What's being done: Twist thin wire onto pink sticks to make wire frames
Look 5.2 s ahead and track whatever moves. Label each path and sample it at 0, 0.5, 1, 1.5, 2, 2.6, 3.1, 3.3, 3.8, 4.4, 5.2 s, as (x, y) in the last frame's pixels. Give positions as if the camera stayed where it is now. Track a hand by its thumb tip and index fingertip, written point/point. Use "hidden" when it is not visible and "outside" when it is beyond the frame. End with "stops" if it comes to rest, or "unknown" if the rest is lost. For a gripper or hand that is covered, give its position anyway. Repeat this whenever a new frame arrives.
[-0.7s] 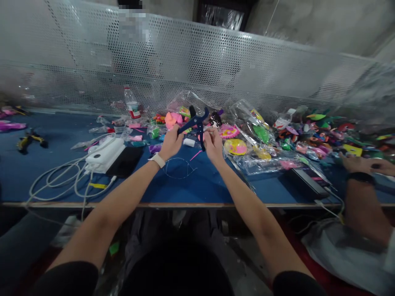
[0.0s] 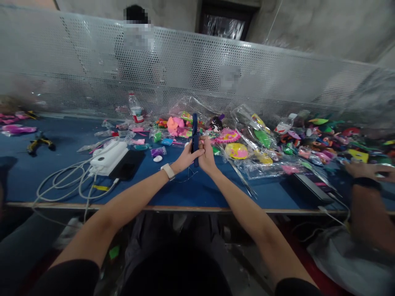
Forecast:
dark blue pliers: (195, 136) (202, 136) (203, 137) (203, 139) (200, 138) (201, 136) (202, 138) (201, 139) (206, 141) (207, 135) (170, 114)
left hand: (205, 149)/(203, 141) (206, 153)/(200, 143) (198, 149)/(195, 139) (199, 150)/(195, 142) (196, 149)/(192, 142) (196, 148)/(192, 142) (196, 149)/(192, 142) (195, 148)/(191, 143) (198, 151)/(195, 149) (200, 145)/(194, 156) (174, 127)/(166, 122)
right hand: (200, 141)/(196, 141) (212, 134)/(208, 135) (212, 134)/(211, 137) (212, 135)/(216, 131) (209, 136)/(209, 138) (209, 135)/(209, 138) (208, 136)/(208, 139) (209, 136)/(207, 139) (214, 136)/(212, 125) (216, 134)/(211, 134) (231, 130)/(224, 124)

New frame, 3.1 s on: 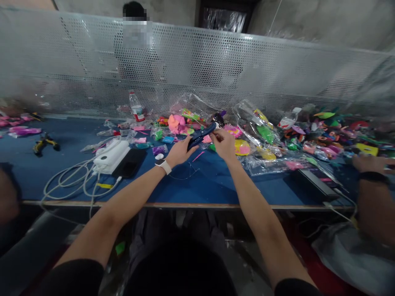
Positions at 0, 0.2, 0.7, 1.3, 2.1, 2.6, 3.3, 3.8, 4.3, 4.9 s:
dark blue pliers: (202, 135) (202, 136) (207, 138) (208, 132) (170, 112) (147, 132) (142, 136) stops
left hand: (197, 146)/(193, 140) (197, 145)/(193, 141) (199, 148)/(196, 146) (201, 142)/(195, 153) (175, 124)/(167, 120) (152, 138)/(139, 129) (197, 145)/(199, 137) (184, 138)/(187, 137) (193, 143)/(191, 146) (188, 142)/(184, 145)
right hand: (210, 133)/(209, 136) (210, 133)/(209, 136) (216, 133)/(213, 121) (217, 131)/(212, 131) (232, 126)/(225, 120) (210, 132)/(204, 130) (200, 136)/(194, 136) (201, 141)/(197, 139) (199, 140)/(198, 139) (204, 141)/(201, 140)

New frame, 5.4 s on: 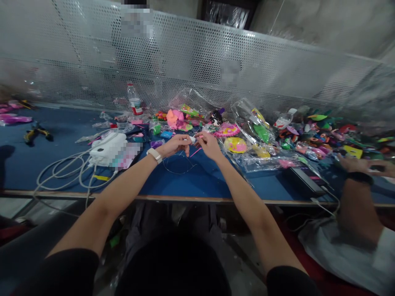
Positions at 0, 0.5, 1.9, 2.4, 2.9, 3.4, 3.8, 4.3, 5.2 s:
thin wire loop: (178, 164) (178, 164) (178, 164) (178, 164) (183, 160) (185, 158) (185, 155) (186, 152) (191, 151)
left hand: (193, 143)/(190, 145) (192, 141)/(189, 144) (189, 144)/(190, 146) (190, 153)/(188, 157) (182, 155)/(183, 155) (182, 149)/(183, 149) (186, 142)/(188, 143) (188, 138)/(191, 134) (190, 136)/(192, 136)
right hand: (196, 137)/(194, 138) (198, 138)/(195, 138) (203, 158)/(206, 161) (188, 143)/(189, 147) (187, 148)/(189, 151) (190, 147)/(186, 146) (191, 143)/(189, 141) (189, 142)/(190, 142) (190, 143)/(189, 138)

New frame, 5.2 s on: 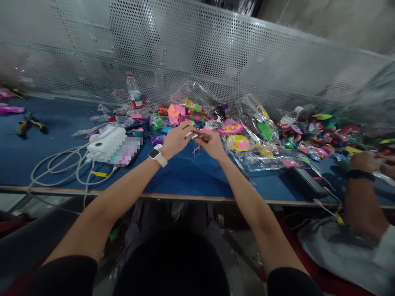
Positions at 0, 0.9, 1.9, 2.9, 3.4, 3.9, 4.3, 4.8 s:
left hand: (192, 132)/(195, 132) (193, 133)/(197, 133) (195, 136)/(199, 131) (194, 139)/(193, 136) (194, 139)/(194, 139) (194, 141)/(195, 140) (196, 137)/(194, 142) (195, 134)/(197, 134)
right hand: (193, 139)/(192, 134) (192, 137)/(196, 139) (194, 138)/(198, 142) (194, 141)/(194, 142) (194, 141)/(196, 143) (194, 142)/(195, 142) (194, 141)/(194, 143) (195, 136)/(197, 139)

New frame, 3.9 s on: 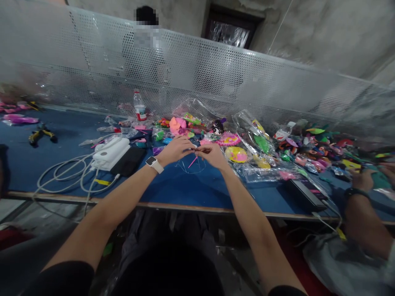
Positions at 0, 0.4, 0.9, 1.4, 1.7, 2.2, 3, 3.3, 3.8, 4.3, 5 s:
thin wire loop: (193, 163) (193, 160) (194, 160) (196, 160) (195, 161) (196, 159) (196, 163) (196, 162) (199, 158) (197, 153) (199, 156)
left hand: (194, 152)/(195, 151) (195, 149)/(194, 153) (195, 146)/(196, 145) (195, 147)/(197, 147) (194, 146)/(197, 146) (195, 150)/(195, 150) (196, 152)/(197, 151) (195, 149)/(197, 150) (195, 149)/(196, 152) (193, 140)/(191, 143) (198, 147)/(195, 140)
right hand: (194, 153)/(195, 153) (194, 152)/(194, 154) (195, 148)/(197, 150) (195, 151)/(198, 152) (195, 151)/(197, 151) (197, 152)/(196, 153) (197, 153)/(199, 155) (196, 151)/(198, 153) (199, 152)/(196, 153) (203, 143)/(210, 130) (202, 145)/(202, 147)

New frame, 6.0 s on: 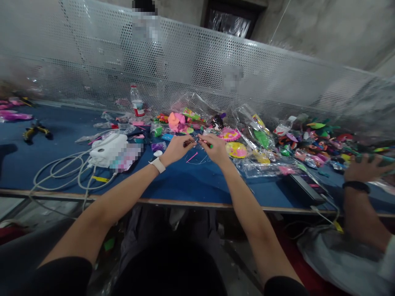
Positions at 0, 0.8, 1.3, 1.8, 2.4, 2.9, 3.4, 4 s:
right hand: (199, 141)/(195, 137) (199, 142)/(193, 139) (198, 143)/(192, 143) (195, 144)/(195, 147) (194, 145)/(194, 147) (195, 145)/(195, 149) (195, 147)/(194, 145) (196, 145)/(199, 148)

